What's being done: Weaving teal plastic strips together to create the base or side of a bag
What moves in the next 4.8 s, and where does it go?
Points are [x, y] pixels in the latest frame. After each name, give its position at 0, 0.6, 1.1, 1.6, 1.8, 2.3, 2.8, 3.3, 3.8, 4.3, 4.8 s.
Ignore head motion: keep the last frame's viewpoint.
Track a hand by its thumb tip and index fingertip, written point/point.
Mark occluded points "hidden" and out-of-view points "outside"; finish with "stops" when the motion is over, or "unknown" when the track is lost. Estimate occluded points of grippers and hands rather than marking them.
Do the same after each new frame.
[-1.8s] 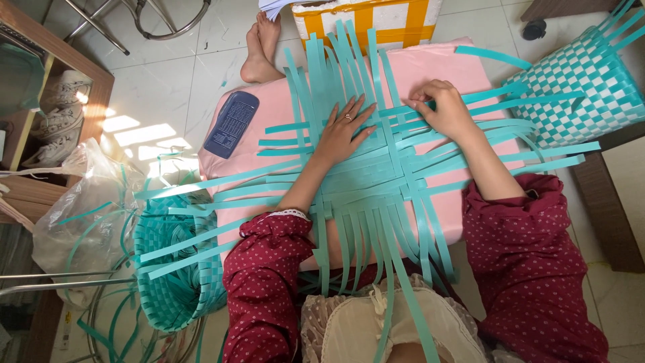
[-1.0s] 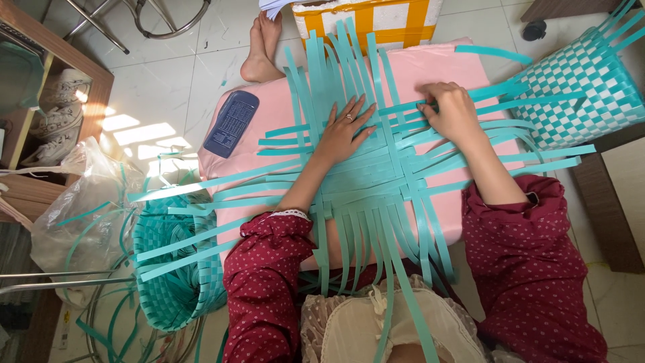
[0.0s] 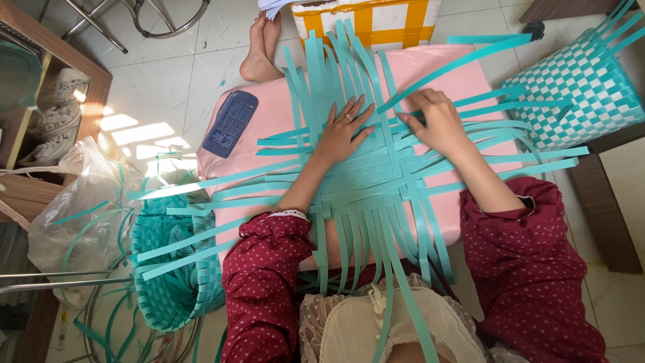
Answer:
dark teal plastic strip: [397, 98] [394, 108] [394, 108] [394, 108] [394, 108] [394, 108] [394, 108] [394, 108] [390, 114] [390, 116] [391, 119]
light teal plastic strip: [396, 167] [396, 167] [395, 166] [394, 166] [395, 166] [403, 155] [415, 196] [397, 154] [393, 166] stops
left hand: [373, 129]/[375, 105] [372, 128]/[375, 105] [372, 129]/[375, 106] [372, 130]/[376, 106] [372, 130]/[376, 106] [373, 130]/[376, 107] [374, 130]/[376, 106] [358, 119]/[351, 85] [301, 159]/[285, 130] [295, 155]/[287, 133] [302, 153]/[291, 127]
right hand: [405, 119]/[409, 103] [396, 122]/[396, 127] [392, 127]/[397, 131] [392, 131]/[393, 106] [392, 129]/[394, 110] [403, 162]/[406, 115] [435, 241]/[415, 219] [444, 75]/[432, 50] [383, 144]/[391, 113] [382, 145]/[388, 110] [373, 143]/[379, 109]

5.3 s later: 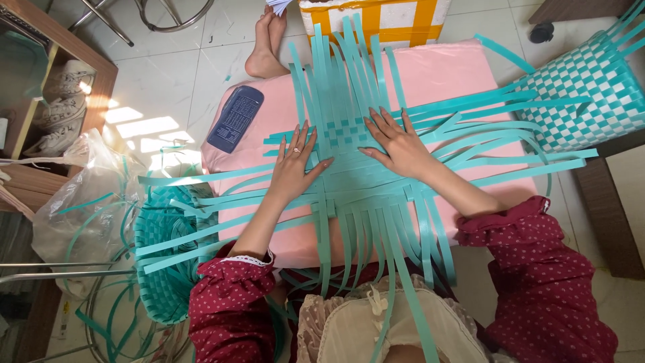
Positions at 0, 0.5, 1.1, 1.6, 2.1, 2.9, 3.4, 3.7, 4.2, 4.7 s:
left hand: [330, 161]/[316, 130] [331, 165]/[317, 135] [332, 178]/[315, 142] [332, 179]/[315, 143] [332, 180]/[302, 132] [332, 181]/[302, 142] [344, 177]/[311, 124] [355, 175]/[331, 127] [355, 175]/[328, 134] [356, 176]/[327, 116]
right hand: [363, 151]/[364, 120] [364, 152]/[365, 122] [371, 159]/[374, 131] [372, 159]/[375, 130] [371, 160]/[378, 122] [373, 162]/[381, 123] [366, 162]/[370, 121] [360, 160]/[364, 124] [359, 158]/[361, 126] [353, 154]/[364, 112]

